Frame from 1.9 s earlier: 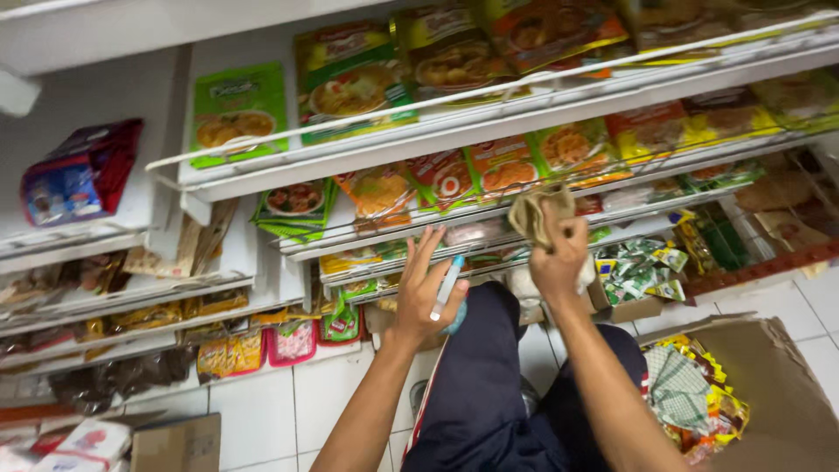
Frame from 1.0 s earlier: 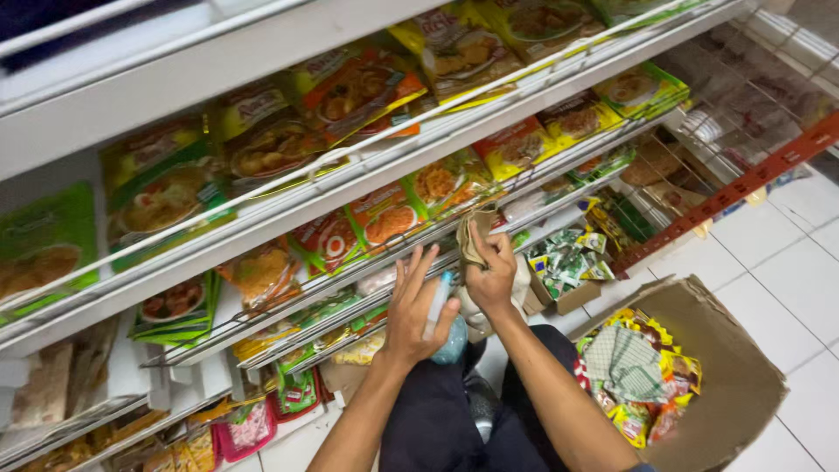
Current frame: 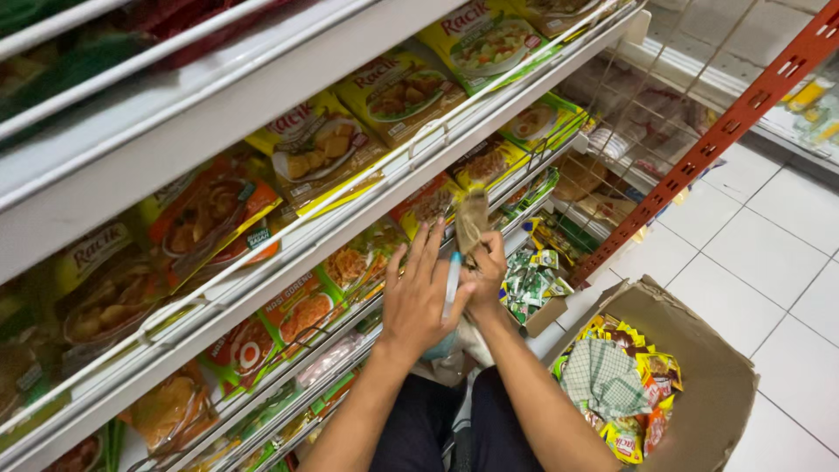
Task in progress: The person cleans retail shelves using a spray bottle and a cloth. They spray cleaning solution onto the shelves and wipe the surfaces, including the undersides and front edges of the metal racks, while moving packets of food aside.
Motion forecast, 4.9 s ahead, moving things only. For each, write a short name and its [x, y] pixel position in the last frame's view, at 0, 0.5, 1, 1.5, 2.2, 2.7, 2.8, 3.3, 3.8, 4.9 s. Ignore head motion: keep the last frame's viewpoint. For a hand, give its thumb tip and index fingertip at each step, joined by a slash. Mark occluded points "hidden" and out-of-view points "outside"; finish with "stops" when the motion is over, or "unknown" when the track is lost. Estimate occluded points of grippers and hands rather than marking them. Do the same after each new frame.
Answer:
blue spray bottle: [447, 328] [449, 321] [397, 389] outside outside outside outside outside outside [348, 369]
beige cleaning cloth: [471, 222] [512, 196] [461, 279] [79, 422] outside outside outside [235, 321] [273, 289] [397, 206]
left hand: [472, 284]/[449, 260] [472, 284]/[447, 265] [401, 369]/[391, 337] outside outside outside outside outside [218, 444]/[200, 403] [371, 302]/[345, 271]
right hand: [454, 256]/[462, 240] [502, 221]/[510, 204] [451, 285]/[462, 270] [142, 443]/[50, 449] outside outside outside [222, 348]/[181, 351] [284, 314]/[239, 308] [384, 280]/[393, 200]

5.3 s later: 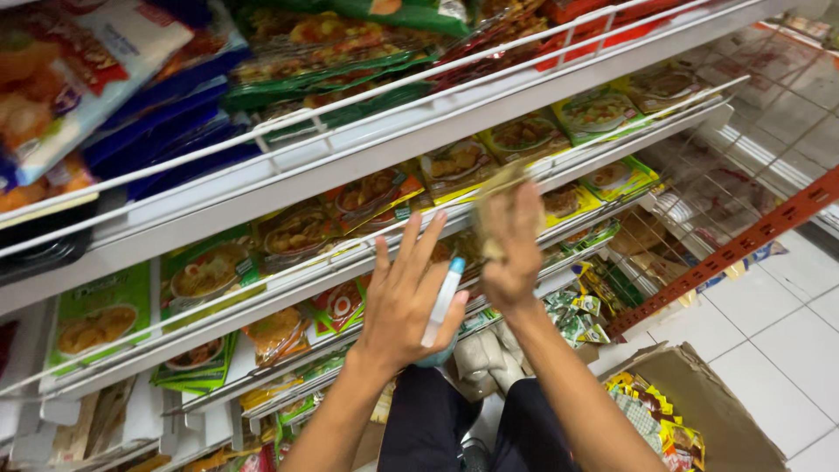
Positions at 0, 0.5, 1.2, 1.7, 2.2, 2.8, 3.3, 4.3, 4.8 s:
blue spray bottle: [440, 336] [334, 387] outside [285, 430] [382, 368] [402, 357] [439, 340] [492, 323] [515, 314]
beige cleaning cloth: [503, 207] [375, 267] [109, 382] [327, 290] [483, 219] [495, 212] [532, 201] [549, 200] [564, 195]
left hand: [462, 295]/[448, 271] [333, 355]/[318, 333] outside/[92, 458] [274, 404]/[273, 368] [396, 335]/[380, 302] [425, 312]/[405, 287] [472, 295]/[450, 273] [529, 272]/[506, 248] [557, 266]/[532, 242]
right hand: [491, 248]/[494, 204] [379, 302]/[349, 262] [122, 422]/[41, 411] [327, 316]/[279, 312] [471, 268]/[478, 207] [495, 249]/[484, 202] [516, 247]/[530, 188] [547, 229]/[544, 183] [566, 228]/[562, 181]

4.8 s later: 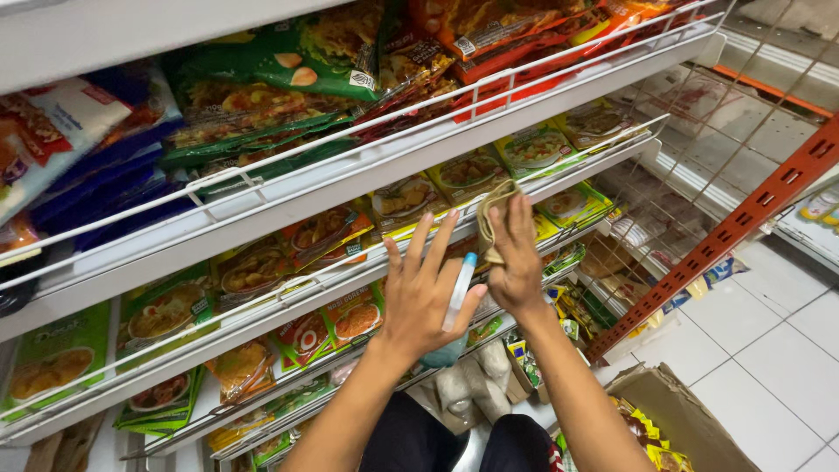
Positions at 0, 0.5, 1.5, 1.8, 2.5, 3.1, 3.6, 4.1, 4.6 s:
blue spray bottle: [447, 337] [489, 305] [570, 267] [512, 304] [279, 438] outside [310, 413] [371, 369] [454, 329]
beige cleaning cloth: [497, 220] [534, 187] [645, 149] [547, 191] [309, 305] [191, 363] [397, 269] [446, 248] [559, 195]
left hand: [483, 288]/[462, 266] [532, 255]/[509, 234] [617, 222]/[596, 199] [542, 258]/[522, 238] [276, 393]/[255, 372] [141, 469]/[137, 437] [325, 374]/[312, 345] [399, 320]/[384, 298] [495, 279]/[473, 262]
right hand: [503, 251]/[491, 207] [526, 218]/[530, 179] [625, 183]/[648, 134] [532, 217]/[550, 178] [314, 344]/[264, 318] [198, 400]/[121, 396] [393, 310]/[380, 265] [446, 276]/[426, 238] [534, 230]/[575, 177]

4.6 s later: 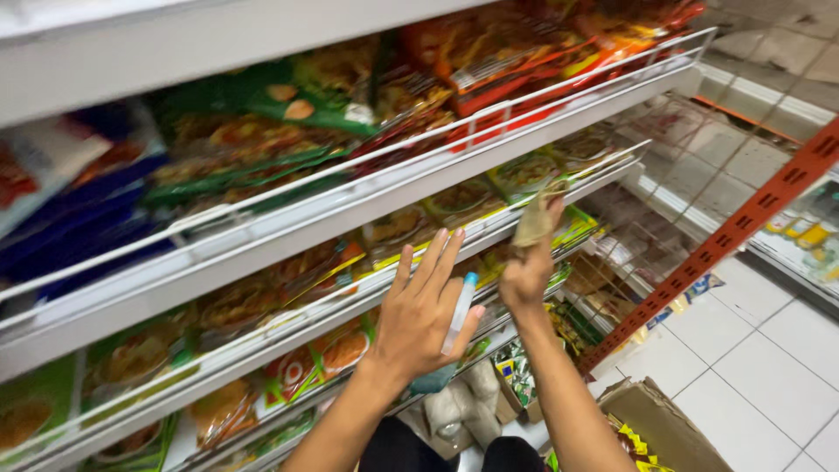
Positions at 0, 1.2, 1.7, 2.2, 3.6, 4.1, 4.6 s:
blue spray bottle: [439, 362] [548, 294] [460, 364] outside outside outside outside
beige cleaning cloth: [536, 219] [638, 170] [510, 229] [335, 320] [428, 378] [407, 338] [93, 427]
left hand: [479, 310]/[456, 291] [594, 249]/[577, 222] [489, 317]/[472, 293] [291, 430]/[272, 405] outside outside outside
right hand: [514, 254]/[551, 202] [614, 186]/[643, 154] [488, 252]/[505, 210] [336, 357]/[311, 311] [428, 384]/[428, 362] [411, 356]/[416, 327] [143, 438]/[66, 443]

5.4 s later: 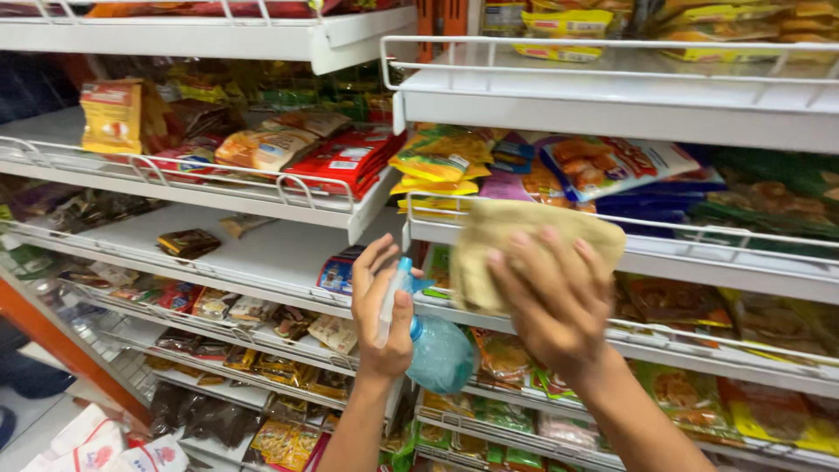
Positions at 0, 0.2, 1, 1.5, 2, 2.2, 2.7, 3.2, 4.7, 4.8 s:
blue spray bottle: [433, 344] [422, 352] [412, 361] [424, 366] [538, 384] [564, 378] [623, 383] [662, 380] [797, 409] [771, 407]
beige cleaning cloth: [535, 254] [473, 250] [462, 270] [458, 253] [666, 264] [699, 283] [762, 288] [792, 290] outside outside
left hand: [403, 291]/[418, 270] [390, 292]/[411, 270] [372, 304]/[412, 289] [387, 320]/[420, 298] [570, 353]/[564, 317] [617, 348]/[605, 309] [688, 353]/[669, 319] [732, 343]/[706, 313] outside/[835, 347] [823, 375]/[800, 344]
right hand: [514, 278]/[497, 258] [452, 285]/[423, 258] [456, 298]/[435, 247] [438, 286]/[434, 229] [626, 285]/[623, 242] [671, 297]/[644, 262] [729, 301]/[718, 264] [747, 307]/[747, 265] outside outside

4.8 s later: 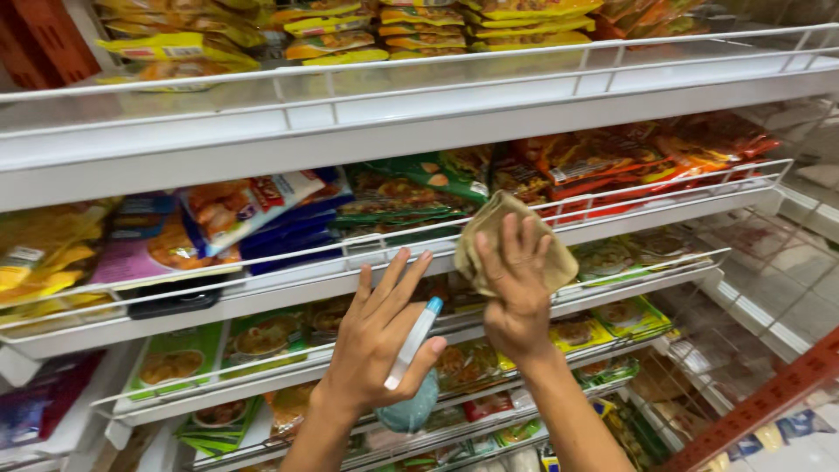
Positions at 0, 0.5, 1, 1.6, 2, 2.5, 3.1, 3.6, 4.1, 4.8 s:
blue spray bottle: [410, 389] [370, 407] [470, 369] [530, 351] [571, 337] [635, 320] [638, 317] [559, 353] [476, 384] [388, 408]
beige cleaning cloth: [514, 245] [472, 256] [583, 234] [665, 217] [701, 205] [723, 207] [748, 202] [658, 216] [558, 250] [432, 274]
left hand: [439, 341]/[426, 317] [399, 362]/[390, 333] [529, 323]/[513, 296] [588, 304]/[569, 285] [632, 292]/[611, 275] [693, 276]/[675, 256] [695, 285]/[678, 263] [602, 324]/[585, 300] [492, 350]/[496, 327] [356, 386]/[386, 348]
right hand: [501, 288]/[477, 235] [466, 287]/[438, 244] [584, 270]/[588, 214] [647, 253]/[669, 200] [680, 252]/[706, 194] [708, 237]/[740, 192] [741, 238]/[764, 185] [646, 248]/[663, 198] [545, 273]/[539, 229] [421, 305]/[383, 264]

